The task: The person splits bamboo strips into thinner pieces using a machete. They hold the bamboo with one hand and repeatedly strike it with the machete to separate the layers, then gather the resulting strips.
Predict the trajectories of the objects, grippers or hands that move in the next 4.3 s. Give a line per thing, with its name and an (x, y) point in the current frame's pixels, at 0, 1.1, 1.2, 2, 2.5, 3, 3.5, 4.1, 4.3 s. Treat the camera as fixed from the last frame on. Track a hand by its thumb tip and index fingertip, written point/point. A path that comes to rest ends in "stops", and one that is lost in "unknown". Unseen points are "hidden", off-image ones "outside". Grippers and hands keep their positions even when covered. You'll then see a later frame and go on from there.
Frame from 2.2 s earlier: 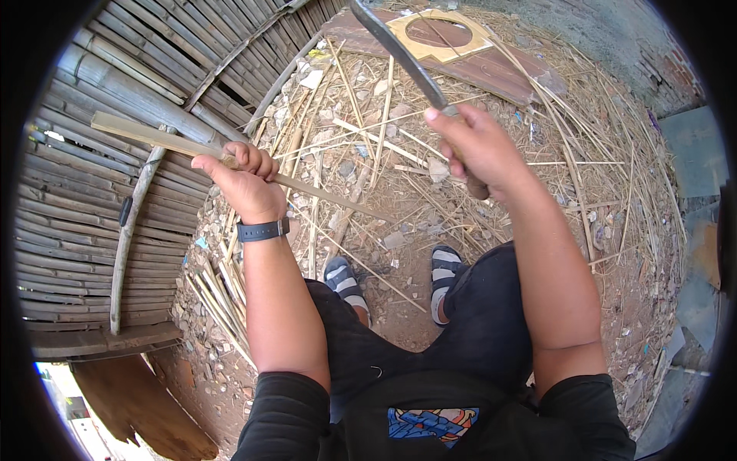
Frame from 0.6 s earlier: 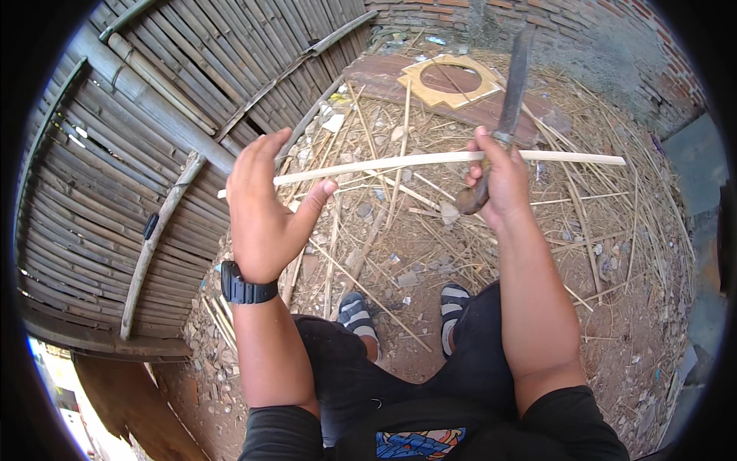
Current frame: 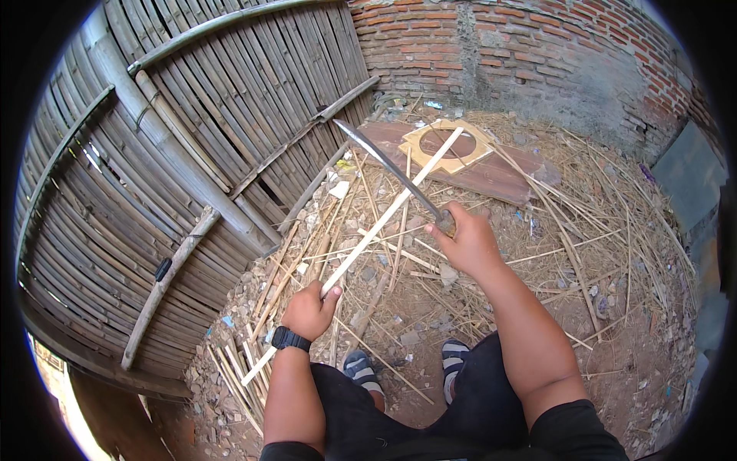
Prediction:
machete: (403, 180) (416, 220) (450, 197) (443, 186) (432, 182) (403, 203) (375, 233) (393, 218) (456, 164)
long bamboo strip: (360, 247) (355, 257) (361, 262) (359, 271) (354, 260) (369, 256) (374, 250) (371, 243) (368, 247)
left hand: (335, 287)/(319, 296) (363, 260)/(347, 269) (367, 266)/(351, 275) (367, 274)/(351, 281) (363, 273)/(338, 280) (356, 291)/(333, 300) (352, 288)/(332, 301) (340, 284)/(327, 297) (339, 285)/(325, 298)
right hand: (427, 228)/(442, 212) (453, 243)/(463, 229) (466, 240)/(475, 230) (463, 232)/(474, 225) (450, 233)/(462, 221) (438, 245)/(450, 233) (433, 253)/(438, 238) (441, 247)/(450, 232) (462, 222)/(474, 209)

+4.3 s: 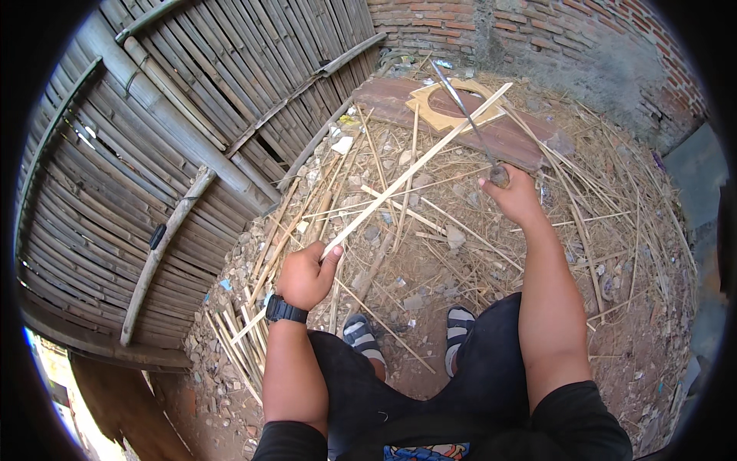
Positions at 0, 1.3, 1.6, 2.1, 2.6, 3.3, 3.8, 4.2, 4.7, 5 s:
machete: (471, 122) (391, 182) (385, 183) (384, 185) (386, 179) (440, 130) (456, 125) (378, 185) (365, 201) (370, 186)
long bamboo strip: (372, 207) (377, 202) (372, 206) (379, 203) (373, 202) (361, 197) (366, 213) (379, 195) (386, 181) (388, 176)
right hand: (475, 185)/(488, 172) (448, 206)/(454, 192) (443, 215)/(449, 198) (442, 214)/(450, 198) (444, 211)/(453, 193) (462, 188)/(468, 180) (464, 186)/(472, 180) (443, 215)/(444, 201) (443, 213)/(444, 195) (437, 213)/(442, 198)

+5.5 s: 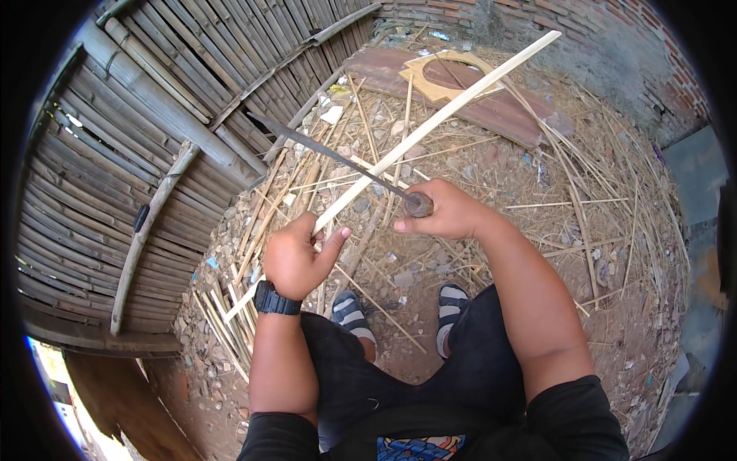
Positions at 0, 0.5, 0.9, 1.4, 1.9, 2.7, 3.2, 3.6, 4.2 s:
machete: (346, 161) (406, 109) (351, 180) (415, 115) (464, 86) (387, 139) (375, 160) (384, 150) (426, 100)
long bamboo strip: (383, 165) (369, 168) (376, 167) (368, 165) (366, 166) (359, 166) (359, 178) (374, 172) (350, 156)
left hand: (343, 231)/(314, 241) (338, 231)/(309, 244) (344, 231)/(314, 241) (338, 229)/(307, 242) (332, 226)/(303, 239) (330, 228)/(302, 239) (334, 229)/(306, 240) (338, 230)/(310, 241) (326, 223)/(296, 235)
right hand: (400, 221)/(417, 211) (420, 192)/(438, 189) (416, 198)/(430, 187) (436, 180)/(453, 178) (458, 157)/(471, 157) (445, 173)/(459, 165) (442, 181)/(452, 171) (454, 171)/(466, 161) (455, 161)/(461, 157)

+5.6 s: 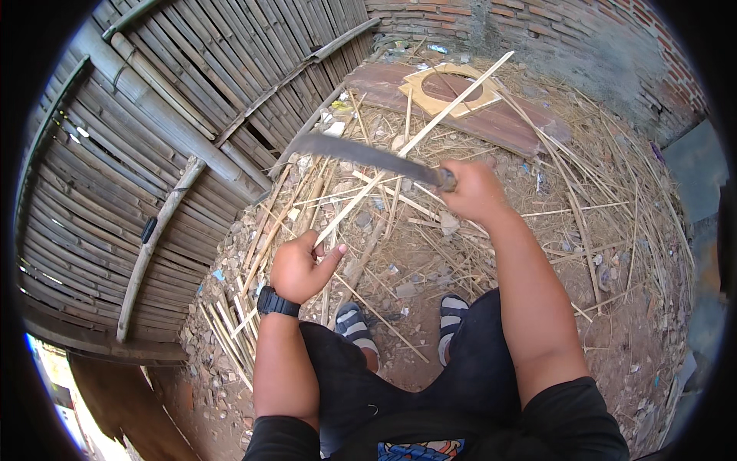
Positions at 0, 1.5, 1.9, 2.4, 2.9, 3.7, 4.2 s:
machete: (378, 159) (391, 148) (362, 194) (381, 158) (364, 181) (413, 133) (403, 141)
long bamboo strip: (368, 187) (358, 186) (361, 183) (357, 186) (354, 194) stops
left hand: (342, 249)/(316, 258) (332, 241)/(307, 250) stops
right hand: (440, 189)/(443, 177) (445, 190)/(447, 176) (428, 201)/(434, 190) (443, 189)/(448, 180) (429, 200)/(438, 190) (446, 191)/(453, 183) (442, 193)/(446, 185)

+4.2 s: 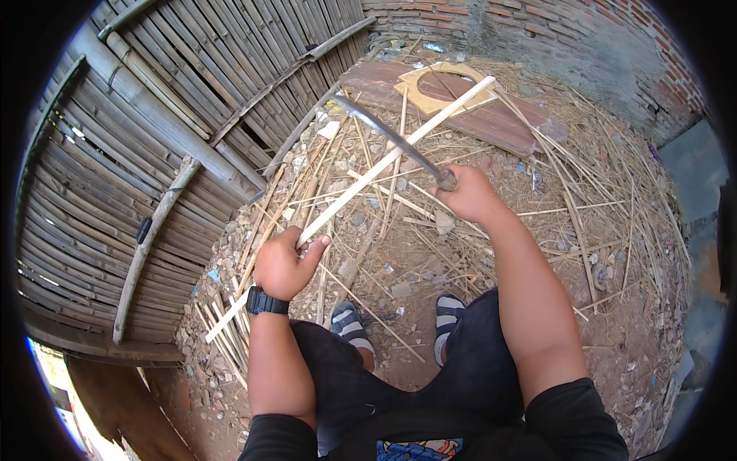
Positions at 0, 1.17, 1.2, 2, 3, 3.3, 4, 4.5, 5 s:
machete: (398, 141) (383, 158) (367, 178) (366, 147) (334, 221) (358, 151) (344, 190) (398, 122) (430, 98)
long bamboo strip: (347, 196) (357, 194) (360, 196) (290, 237) (310, 249) (308, 246) (300, 242) (297, 235) (300, 231)
left hand: (328, 241)/(303, 250) (334, 245)/(311, 259) (331, 243)/(312, 258) (237, 353)/(234, 370) (246, 366)/(240, 384) (249, 364)/(242, 381) (244, 357)/(240, 373) (240, 358)/(236, 371) (236, 362)/(234, 374)
right hand: (437, 192)/(441, 184) (429, 201)/(434, 190) (425, 205)/(430, 194) (424, 199)/(430, 191) (426, 216)/(424, 201) (421, 205)/(424, 199) (409, 229)/(416, 214) (424, 212)/(437, 206) (429, 218)/(443, 213)

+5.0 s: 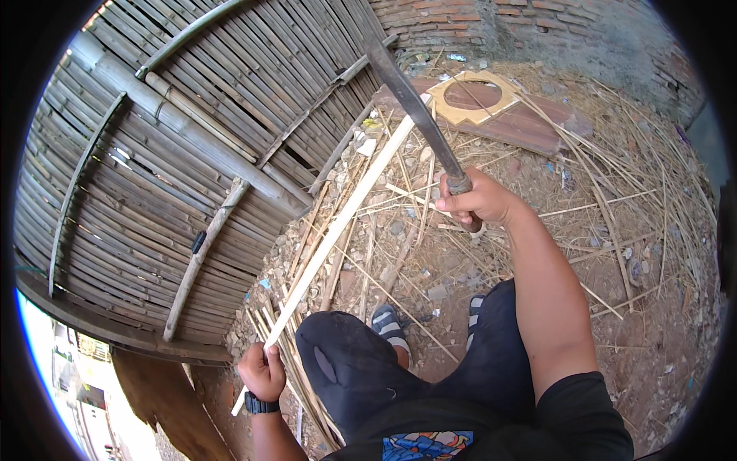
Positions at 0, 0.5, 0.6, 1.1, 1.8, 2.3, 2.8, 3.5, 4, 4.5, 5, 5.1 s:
machete: (420, 115) (377, 170) (344, 215) (367, 187) (386, 166) (369, 187) (381, 174) (413, 149) (419, 169) (462, 158) stops
long bamboo strip: (332, 236) (327, 241) (340, 245) (324, 240) (325, 258) (318, 255) (319, 259) (311, 249) (347, 245) (354, 227) (307, 191) (303, 210)
left hand: (273, 344)/(271, 356) (279, 342)/(275, 356) (285, 340)/(280, 355) (285, 339)/(282, 356) (283, 341)/(274, 352) (280, 334)/(268, 345) (273, 340)/(262, 352) (272, 331)/(263, 350) (324, 269)/(302, 281) (323, 278)/(293, 260) (155, 232)/(191, 185) (158, 232)/(191, 188)
right hand: (431, 216)/(445, 212) (416, 235)/(431, 229) (405, 247)/(419, 237) (420, 235)/(425, 226) (430, 208)/(433, 200) (433, 215)/(428, 207) (442, 207)/(440, 200) (445, 193)/(452, 188) (416, 197)/(415, 208) (433, 170)/(430, 182) stops

